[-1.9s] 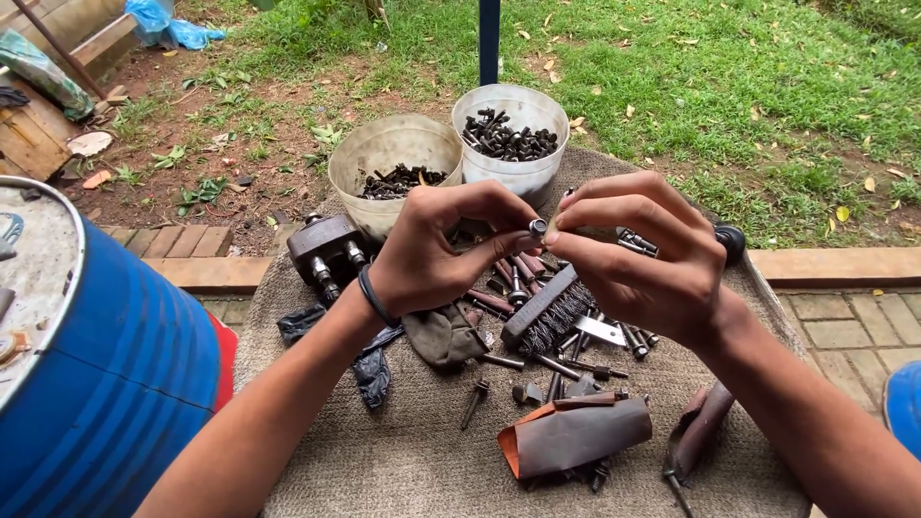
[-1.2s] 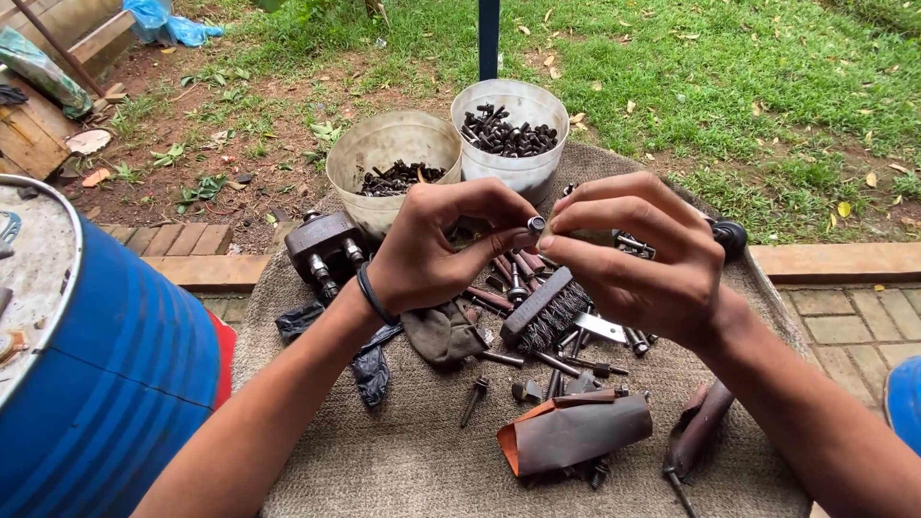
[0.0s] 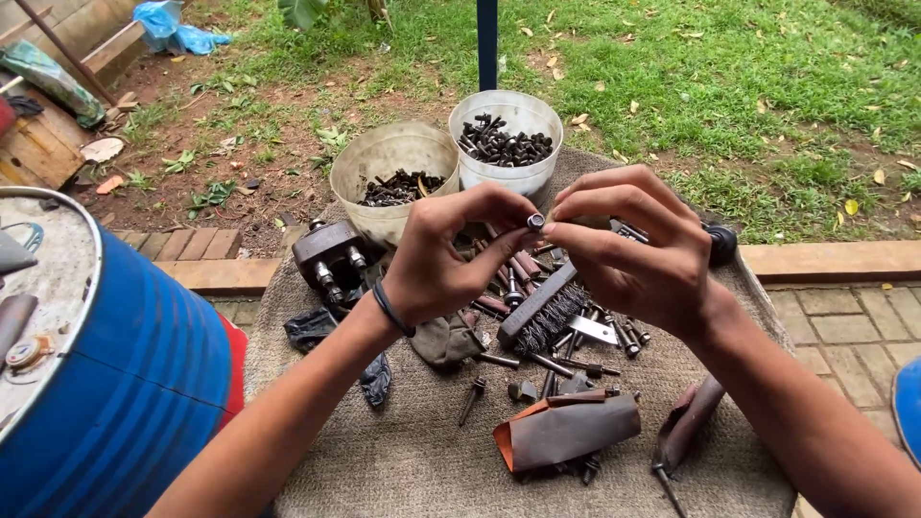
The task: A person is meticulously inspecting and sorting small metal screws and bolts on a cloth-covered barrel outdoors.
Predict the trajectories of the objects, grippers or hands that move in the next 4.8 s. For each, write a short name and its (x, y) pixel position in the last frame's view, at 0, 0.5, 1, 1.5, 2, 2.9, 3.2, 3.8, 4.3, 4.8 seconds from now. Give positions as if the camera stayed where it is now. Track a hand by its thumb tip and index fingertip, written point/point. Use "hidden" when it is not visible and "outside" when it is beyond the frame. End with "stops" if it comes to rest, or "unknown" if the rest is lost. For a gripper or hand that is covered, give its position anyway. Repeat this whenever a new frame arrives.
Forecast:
dark bolt with round silver head: (535, 222) (546, 210) (530, 231) (531, 234) (530, 236) (530, 241) stops
thin pointed pick tool: (564, 222) (576, 213) (569, 226) (561, 240) (560, 239) (560, 245) stops
left hand: (537, 237)/(537, 221) (539, 223)/(547, 209) (526, 242)/(538, 231) (526, 246)/(536, 238) (531, 246)/(536, 237) (530, 244)/(540, 238) (530, 246)/(540, 239) (530, 249)/(543, 246) (530, 251)/(540, 245) (528, 245)/(538, 239)
right hand: (560, 230)/(547, 237) (566, 222)/(561, 228) (554, 230)/(532, 252) (554, 234)/(535, 256) (554, 232)/(536, 255) (553, 237)/(531, 263) stops

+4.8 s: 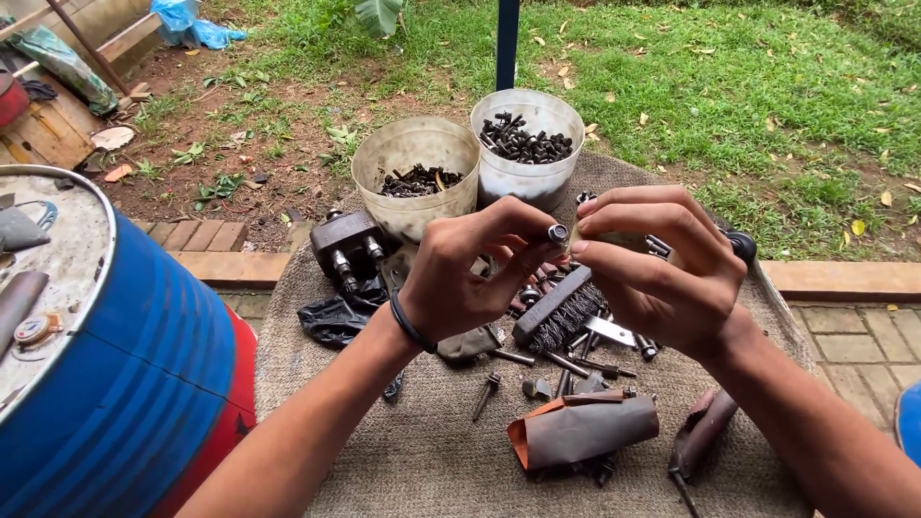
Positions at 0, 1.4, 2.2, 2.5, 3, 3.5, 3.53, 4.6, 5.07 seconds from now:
left hand: (555, 235)/(566, 229) (560, 256)/(559, 242) (547, 246)/(561, 237) (547, 248)/(559, 239) (545, 251)/(558, 242) (546, 247)/(557, 244) (546, 247)/(558, 243) (551, 250)/(560, 239) (551, 252)/(557, 242)
right hand: (585, 229)/(566, 254) (584, 245)/(574, 245) (586, 241)/(571, 246) (584, 241)/(573, 246) (588, 260)/(563, 261) (584, 254)/(563, 257) (584, 254)/(563, 256) (581, 246)/(565, 254) (584, 241)/(568, 247)

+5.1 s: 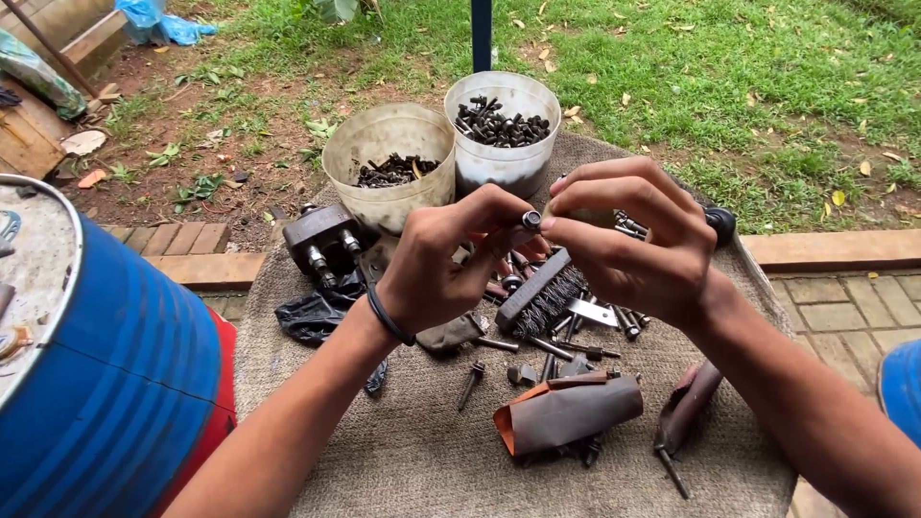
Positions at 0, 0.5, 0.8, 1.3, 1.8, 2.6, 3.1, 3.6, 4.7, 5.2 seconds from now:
left hand: (527, 237)/(531, 227) (520, 236)/(534, 225) (506, 240)/(532, 227) (523, 236)/(531, 229) (527, 237)/(529, 228) (535, 247)/(521, 227) (540, 255)/(521, 231) (542, 260)/(521, 227) (534, 248)/(532, 227) (526, 243)/(537, 226)
right hand: (558, 224)/(541, 231) (555, 223)/(540, 231) (559, 223)/(544, 234) (550, 238)/(534, 247) (552, 245)/(531, 250) (551, 236)/(532, 242) (543, 241)/(535, 241) (550, 227)/(540, 234) (551, 239)/(538, 242) (561, 220)/(546, 226)

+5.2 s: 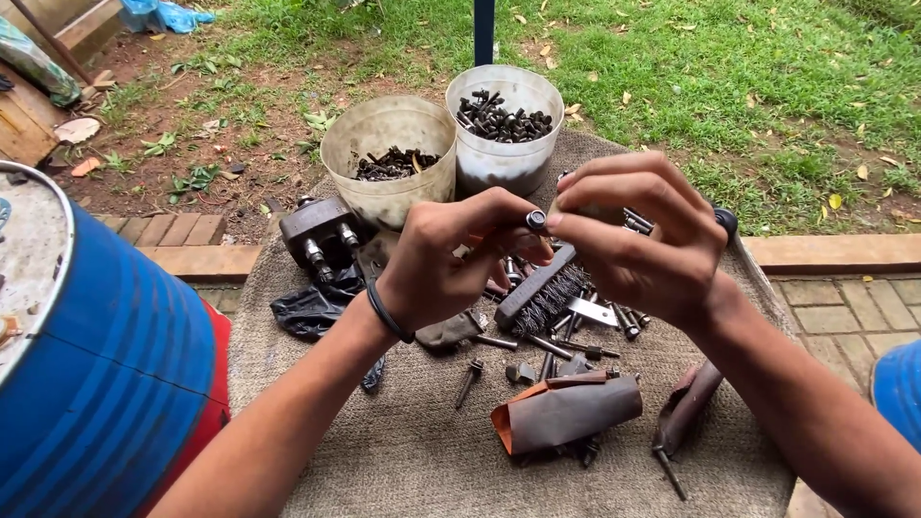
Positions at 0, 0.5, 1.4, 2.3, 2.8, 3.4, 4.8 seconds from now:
dark bolt with round silver head: (535, 220) (532, 221) (529, 220) (517, 205) hidden hidden hidden
slim flanged metal bolt: (591, 351) (591, 351) (591, 351) (591, 351) (591, 351) (591, 351) (518, 190)
thin pointed pick tool: (566, 214) (562, 221) (560, 218) hidden hidden hidden (582, 178)
left hand: (528, 239)/(540, 223) (509, 239)/(541, 230) (520, 232)/(541, 236) (517, 223)/(512, 210) (543, 270)/(534, 266) (557, 350)/(552, 334) (527, 210)/(513, 172)
right hand: (565, 217)/(550, 222) (554, 227)/(545, 232) (560, 224)/(542, 232) (575, 161)/(574, 164) (576, 154)/(574, 158) (577, 157)/(574, 163) (564, 184)/(580, 150)

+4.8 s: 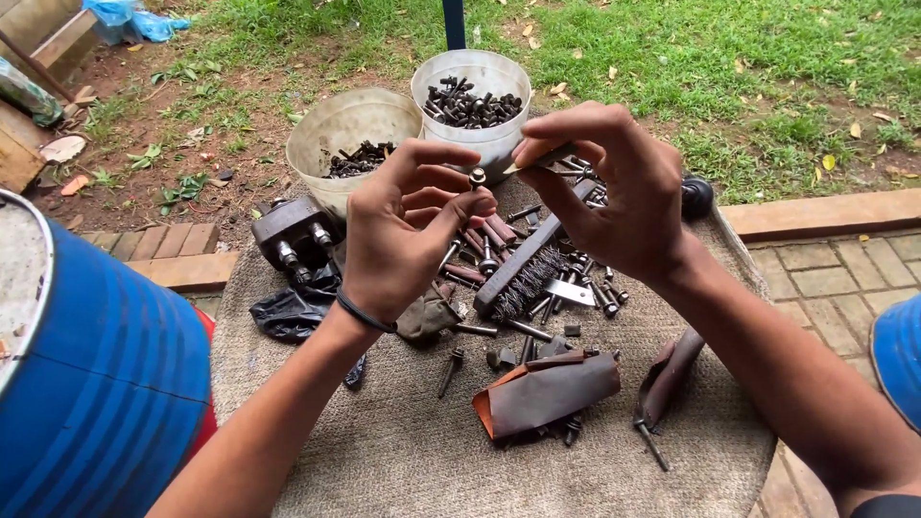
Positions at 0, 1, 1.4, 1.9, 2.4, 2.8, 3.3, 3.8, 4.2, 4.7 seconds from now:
slim flanged metal bolt: (476, 177) (480, 182) (482, 181) (484, 187) (488, 188) (488, 190) stops
thin pointed pick tool: (538, 160) (532, 171) (529, 172) (502, 188) hidden hidden hidden (508, 195) stops
left hand: (490, 196)/(473, 159) (499, 204)/(484, 197) (501, 199)/(494, 203) (497, 203)/(497, 202) (502, 208)/(490, 203) (502, 211)/(493, 202) (501, 210)/(497, 200) (496, 213)/(501, 197) (485, 211)/(502, 192) (478, 209)/(501, 202)
right hand: (522, 167)/(533, 131) (511, 169)/(522, 168) (510, 172)/(515, 164) (505, 186)/(499, 189) (498, 192)/(492, 202) (505, 189)/(498, 196) (501, 190)/(498, 197) (501, 212)/(491, 214) (503, 198)/(496, 203) (502, 210)/(493, 215)

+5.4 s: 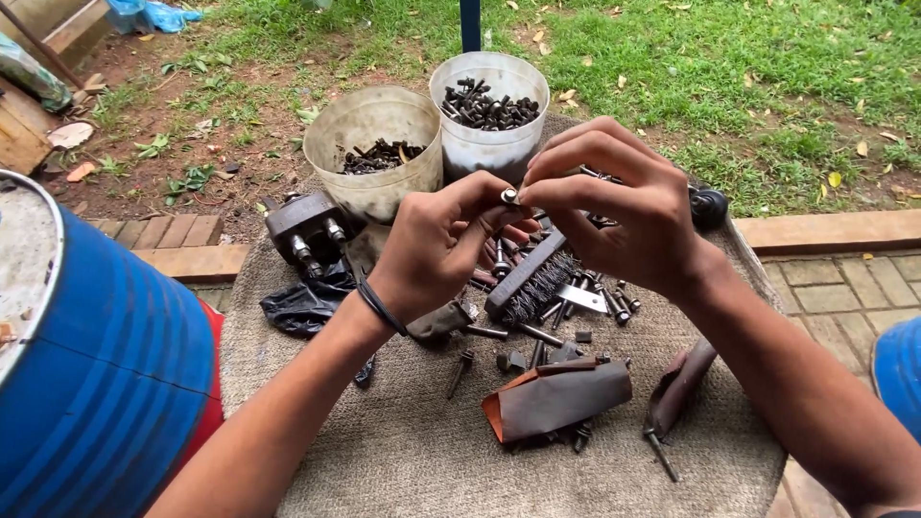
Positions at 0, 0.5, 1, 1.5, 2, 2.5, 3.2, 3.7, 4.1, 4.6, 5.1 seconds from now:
left hand: (511, 214)/(522, 202) (527, 228)/(507, 215) (531, 230)/(497, 219) (533, 238)/(497, 223) (523, 223)/(514, 208) (494, 217)/(524, 197) (514, 216)/(525, 207) (504, 210)/(520, 199) (512, 213)/(521, 209) (516, 213)/(509, 208) (508, 211)/(507, 214)
right hand: (531, 195)/(522, 202) (530, 202)/(520, 212) (522, 221)/(515, 219) (522, 222)/(518, 217) (526, 200)/(519, 207) (532, 196)/(521, 206) (535, 199)/(523, 207) (536, 192)/(519, 202) (528, 203)/(519, 210) (532, 193)/(516, 203) (526, 231)/(511, 227)

